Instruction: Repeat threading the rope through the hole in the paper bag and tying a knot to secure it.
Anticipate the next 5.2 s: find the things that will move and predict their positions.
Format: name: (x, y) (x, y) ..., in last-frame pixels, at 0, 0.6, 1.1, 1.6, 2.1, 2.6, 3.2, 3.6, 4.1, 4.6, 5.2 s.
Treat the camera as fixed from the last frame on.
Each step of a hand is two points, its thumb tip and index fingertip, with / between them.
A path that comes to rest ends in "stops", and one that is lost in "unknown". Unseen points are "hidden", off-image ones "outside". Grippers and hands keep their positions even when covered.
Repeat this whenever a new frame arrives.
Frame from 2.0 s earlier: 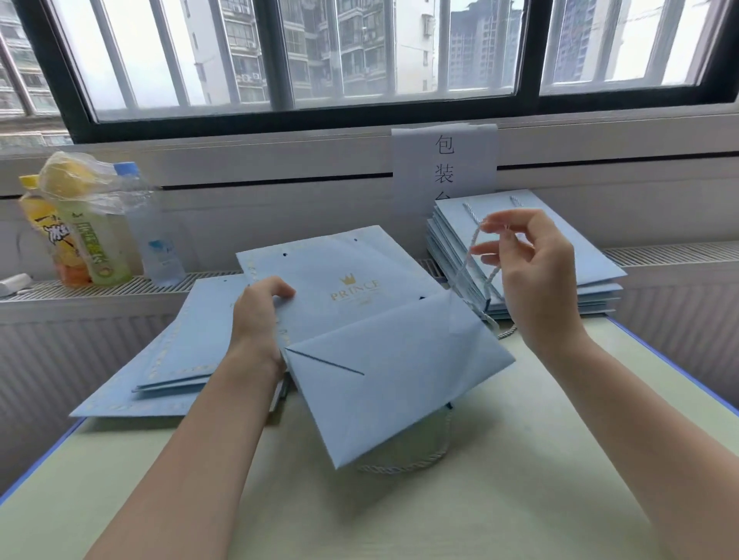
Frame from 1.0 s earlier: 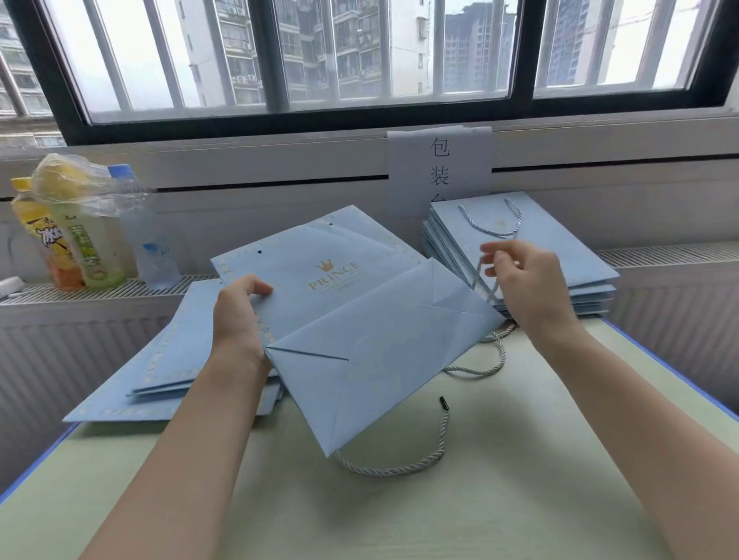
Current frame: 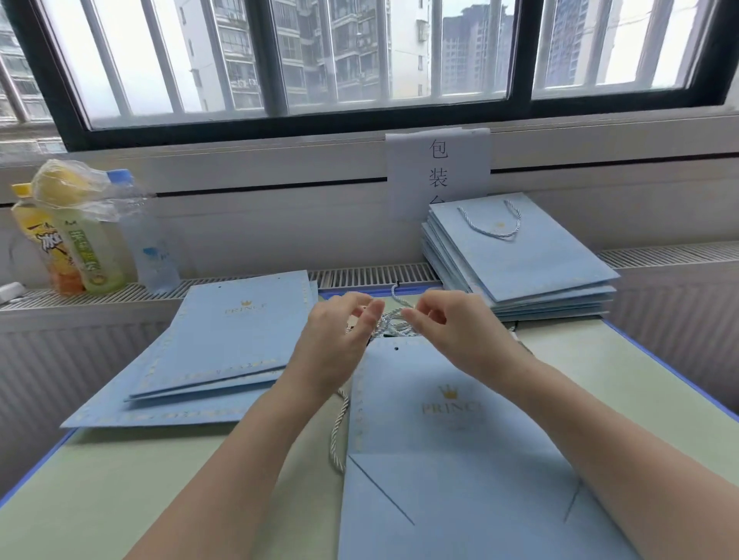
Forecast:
light blue paper gift bag: (462, 456) (462, 456) (462, 456) (462, 456) (456, 456) (450, 456) (440, 464) (439, 464) (442, 465) (438, 465) (438, 474)
twisted silver rope with black tips: (398, 305) (399, 304) (401, 328) (413, 352) (407, 328) (407, 330) (398, 335) (401, 333) (406, 335) (403, 299) (411, 304)
left hand: (384, 298)/(378, 310) (394, 309)/(406, 327) (397, 325)/(400, 348) (375, 342)/(382, 325) (362, 317)/(367, 324) (360, 303)/(350, 331) (357, 296)/(353, 330) (360, 292)/(349, 331) (359, 295)/(342, 344) (355, 317)/(317, 350) (332, 333)/(311, 351)
right hand: (402, 308)/(422, 330) (408, 298)/(405, 305) (400, 312)/(394, 297) (408, 334)/(404, 337) (410, 321)/(396, 325) (378, 327)/(382, 327) (370, 328)/(372, 329) (372, 326)/(372, 327) (370, 332)/(372, 325) (453, 245)/(443, 238) (467, 235)/(465, 244)

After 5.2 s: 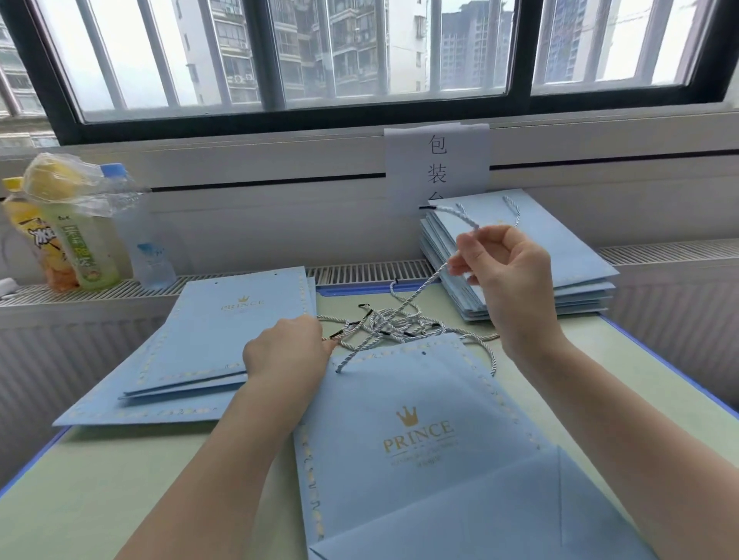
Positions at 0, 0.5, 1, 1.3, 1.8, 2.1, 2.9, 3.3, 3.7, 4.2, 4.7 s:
light blue paper gift bag: (436, 471) (434, 473) (439, 472) (439, 470) (429, 468) (425, 469) (422, 485) (422, 487) (424, 488) (423, 479) (437, 420)
twisted silver rope with black tips: (410, 300) (434, 354) (443, 375) (442, 373) (426, 374) (415, 390) (393, 408) (390, 411) (389, 415) (399, 412) (432, 342)
left hand: (330, 330)/(308, 348) (370, 338)/(364, 344) (398, 318)/(392, 318) (385, 310)/(388, 313) (384, 318)/(369, 325) (374, 316)/(351, 333) (381, 318)/(373, 342) (372, 331)/(379, 337) (371, 333)/(384, 330) (368, 318)/(378, 320) (427, 355)/(400, 368)
right hand: (467, 230)/(465, 239) (462, 254)/(442, 253) (405, 292)/(398, 297) (406, 294)/(394, 297) (407, 288)/(424, 302) (389, 315)/(399, 321) (371, 339)/(377, 329) (370, 336)/(371, 330) (371, 337)/(370, 334) (389, 319)/(382, 322) (489, 269)/(473, 262)

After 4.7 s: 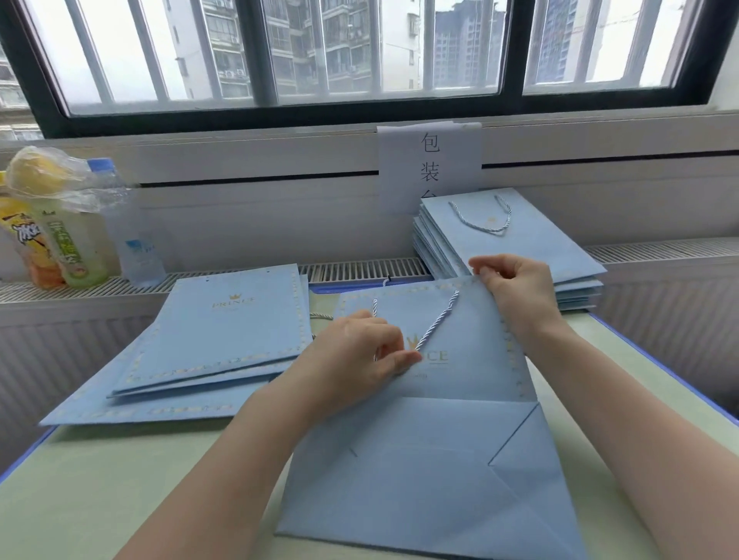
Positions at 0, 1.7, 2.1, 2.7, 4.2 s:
light blue paper gift bag: (430, 416) hidden hidden (445, 420) (434, 455)
right hand: (481, 266)/(466, 260) (442, 233)/(441, 244) (426, 253)/(424, 237) (460, 271)/(448, 275) (410, 286)/(450, 314)

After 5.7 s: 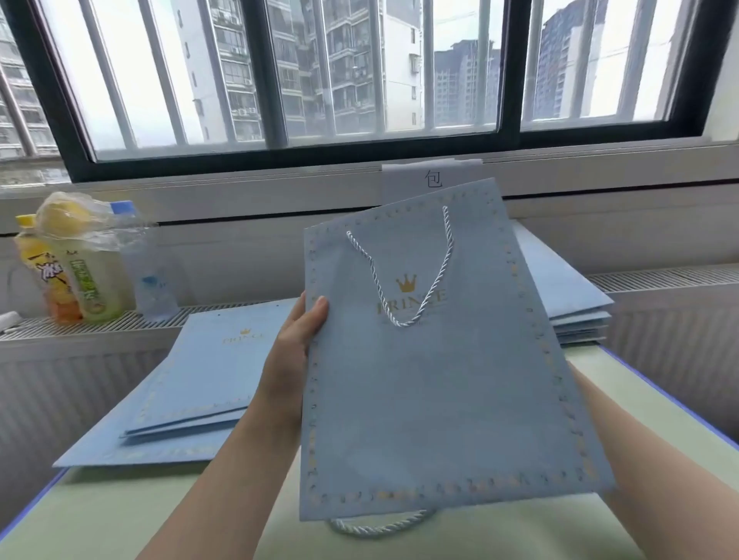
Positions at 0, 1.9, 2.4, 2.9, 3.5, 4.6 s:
light blue paper gift bag: hidden (437, 466) (464, 484) (467, 492) (466, 500) (459, 505)
twisted silver rope with black tips: hidden (384, 403) (396, 437) (401, 453) (400, 461) (421, 476)

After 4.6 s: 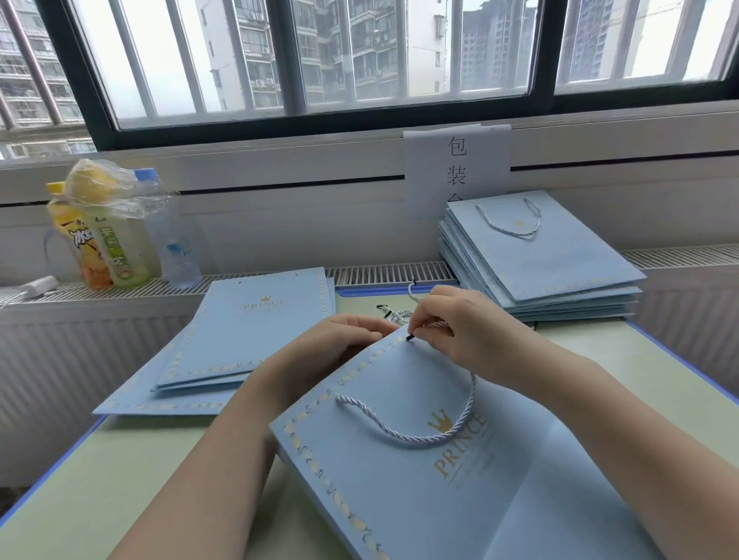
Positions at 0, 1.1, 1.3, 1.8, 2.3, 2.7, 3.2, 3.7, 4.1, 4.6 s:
light blue paper gift bag: (473, 468) (477, 458) (487, 443) (461, 392) (395, 302) (381, 254) (362, 237) (355, 258) (360, 259) (482, 173)
twisted silver rope with black tips: (436, 439) (440, 417) (449, 379) (447, 315) (368, 265) (349, 251) (362, 198) hidden hidden hidden
left hand: (385, 346)/(410, 342) (394, 325)/(408, 342) (390, 313)/(398, 325) (347, 301)/(358, 296) (273, 260)/(279, 258) (304, 263)/(304, 252) (308, 236)/(363, 239) (331, 289)/(341, 271) (338, 281)/(355, 270) (376, 290)/(396, 293)
right hand: (413, 324)/(406, 327) (426, 296)/(422, 299) (460, 264)/(451, 268) (471, 262)/(464, 265) (502, 254)/(526, 243) (469, 248)/(460, 239) (449, 275)/(423, 259) (431, 319)/(424, 263) (399, 313)/(390, 336) (476, 264)/(465, 283)

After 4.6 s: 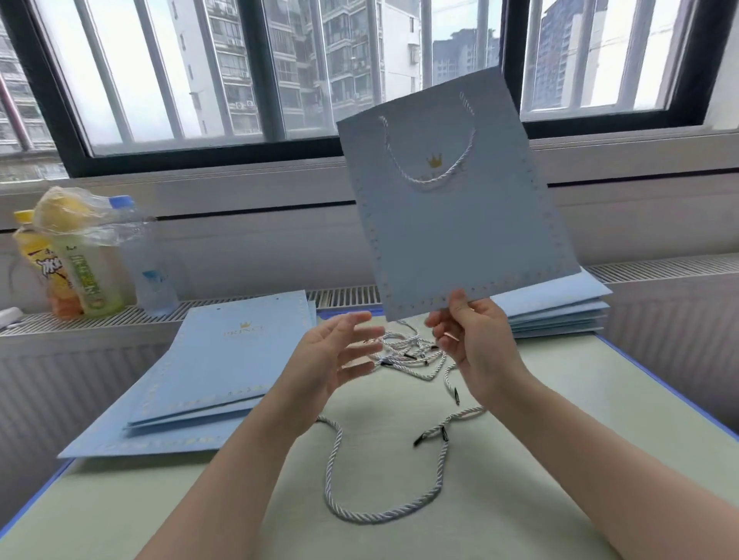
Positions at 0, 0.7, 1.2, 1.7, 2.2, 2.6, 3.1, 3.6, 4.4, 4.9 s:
light blue paper gift bag: (453, 202) (520, 267) (523, 264) (514, 269) stops
light blue paper gift bag: (229, 352) (229, 352) (229, 352) (229, 352) (229, 350) (296, 381) (331, 377) (407, 366) (450, 480) (454, 493)
twisted silver rope with black tips: hidden hidden hidden (412, 356) (406, 366) (430, 323) (441, 359) (426, 343) (402, 317) (402, 350)
left hand: (356, 315)/(376, 318) (383, 352)/(400, 356) (368, 346)/(383, 343) (319, 372)/(316, 342) (336, 335)/(314, 343) (447, 361)/(411, 379) (418, 346)/(408, 352) (289, 295)/(316, 317) (367, 350)/(376, 350) (367, 355)/(387, 352)
right hand: (452, 287)/(442, 306) (529, 302)/(527, 315) (530, 317)/(528, 310) (524, 322)/(513, 310) (407, 372)/(408, 364) (449, 318)/(433, 316) (413, 336)/(407, 354) (459, 302)/(455, 318) (410, 315)/(407, 321) (394, 345)/(395, 346)

